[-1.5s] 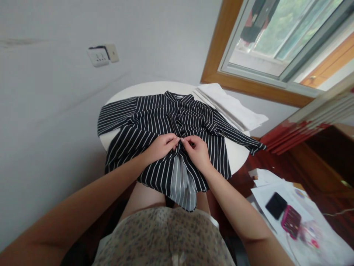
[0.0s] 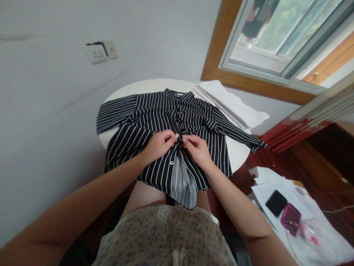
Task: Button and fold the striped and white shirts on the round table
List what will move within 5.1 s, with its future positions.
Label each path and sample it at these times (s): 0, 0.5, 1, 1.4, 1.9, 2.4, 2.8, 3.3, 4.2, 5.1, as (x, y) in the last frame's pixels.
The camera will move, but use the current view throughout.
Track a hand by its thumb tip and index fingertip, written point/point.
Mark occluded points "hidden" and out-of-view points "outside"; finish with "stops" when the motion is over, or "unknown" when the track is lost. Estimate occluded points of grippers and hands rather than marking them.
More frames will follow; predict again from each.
black shirt with white stripes: (175, 126) (175, 127) (175, 127) (174, 127) (174, 127) (174, 127) (175, 127) (174, 127) (174, 133) (174, 134)
left hand: (178, 136)/(173, 144) (178, 136)/(174, 145) (179, 136)/(175, 146) (178, 136)/(176, 145) (178, 136)/(177, 142) (178, 139)/(179, 143) (179, 139)/(180, 142) (179, 140)/(179, 141) (173, 163)/(173, 160) (177, 163)/(172, 166)
right hand: (183, 140)/(179, 138) (181, 142)/(179, 139) (182, 142)/(179, 139) (183, 141)/(180, 139) (181, 140)/(180, 138) (182, 138)/(183, 145) (183, 136)/(185, 145) (184, 134)/(184, 144) (192, 165)/(189, 161) (196, 157)/(192, 158)

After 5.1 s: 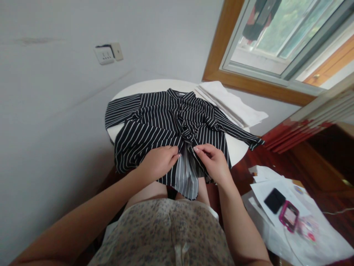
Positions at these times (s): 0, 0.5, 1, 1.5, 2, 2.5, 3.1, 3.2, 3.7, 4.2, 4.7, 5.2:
left hand: (179, 155)/(174, 159) (181, 153)/(181, 159) (181, 154)/(176, 163) (182, 154)/(180, 163) (182, 154)/(179, 164) (181, 154)/(179, 163) (180, 155)/(181, 163) (180, 156)/(181, 164) (185, 158)/(180, 166) (181, 153)/(181, 161) (180, 154)/(174, 162) (180, 157)/(175, 163)
right hand: (197, 149)/(193, 151) (191, 156)/(185, 155) (197, 155)/(193, 153) (189, 159)/(184, 159) (189, 159)/(185, 158) (190, 157)/(184, 155) (185, 159)/(184, 156) (185, 160)/(185, 156) (188, 161)/(186, 159) (186, 160)/(184, 154) (189, 162)/(182, 151) (188, 161)/(181, 152)

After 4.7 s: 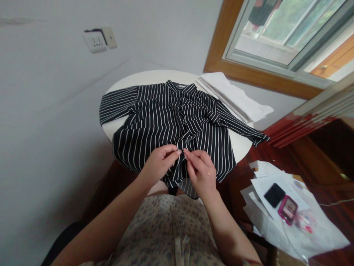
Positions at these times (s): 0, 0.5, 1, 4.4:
black shirt with white stripes: (176, 126) (176, 126) (176, 127) (199, 56)

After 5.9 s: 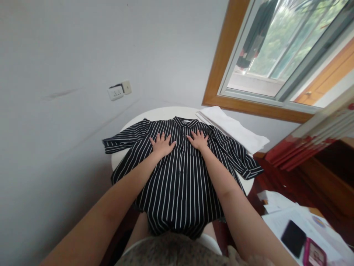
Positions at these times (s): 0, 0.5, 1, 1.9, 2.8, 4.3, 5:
left hand: (176, 141)/(170, 135) (178, 142)/(179, 139) (182, 151)/(181, 140) (185, 141)/(185, 136) unknown
right hand: (188, 136)/(192, 132) (183, 138)/(183, 134) (185, 146)/(185, 139) (183, 148)/(184, 144) (194, 131)/(195, 128) (204, 140)/(203, 139) unknown

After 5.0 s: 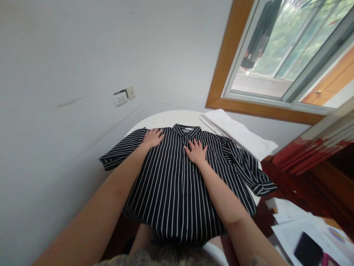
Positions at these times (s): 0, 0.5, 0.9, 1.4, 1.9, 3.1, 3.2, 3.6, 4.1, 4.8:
left hand: (164, 134)/(161, 130) (135, 130)/(130, 128) (120, 146)/(111, 154) (168, 142)/(162, 139) (162, 141)/(156, 148) (176, 151)/(174, 144) (175, 149)/(172, 141) (161, 140)/(158, 134) (162, 140)/(157, 133) (160, 142)/(158, 135)

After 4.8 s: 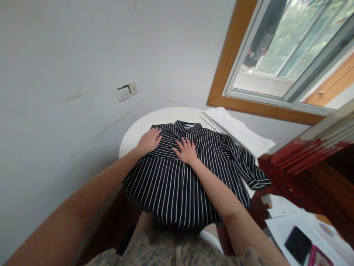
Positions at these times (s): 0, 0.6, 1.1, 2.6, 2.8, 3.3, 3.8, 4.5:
left hand: (161, 137)/(160, 130) (181, 145)/(179, 138) (199, 151)/(195, 141) (183, 146)/(179, 148) (182, 146)/(177, 149) (181, 149)/(176, 153) (180, 149)/(176, 153) (189, 153)/(189, 144)
right hand: (174, 148)/(177, 141) (187, 144)/(186, 140) (231, 153)/(234, 149) (193, 132)/(192, 132) (216, 134)/(215, 134) (218, 138)/(219, 132) (209, 137)/(214, 133) (198, 142)/(202, 137)

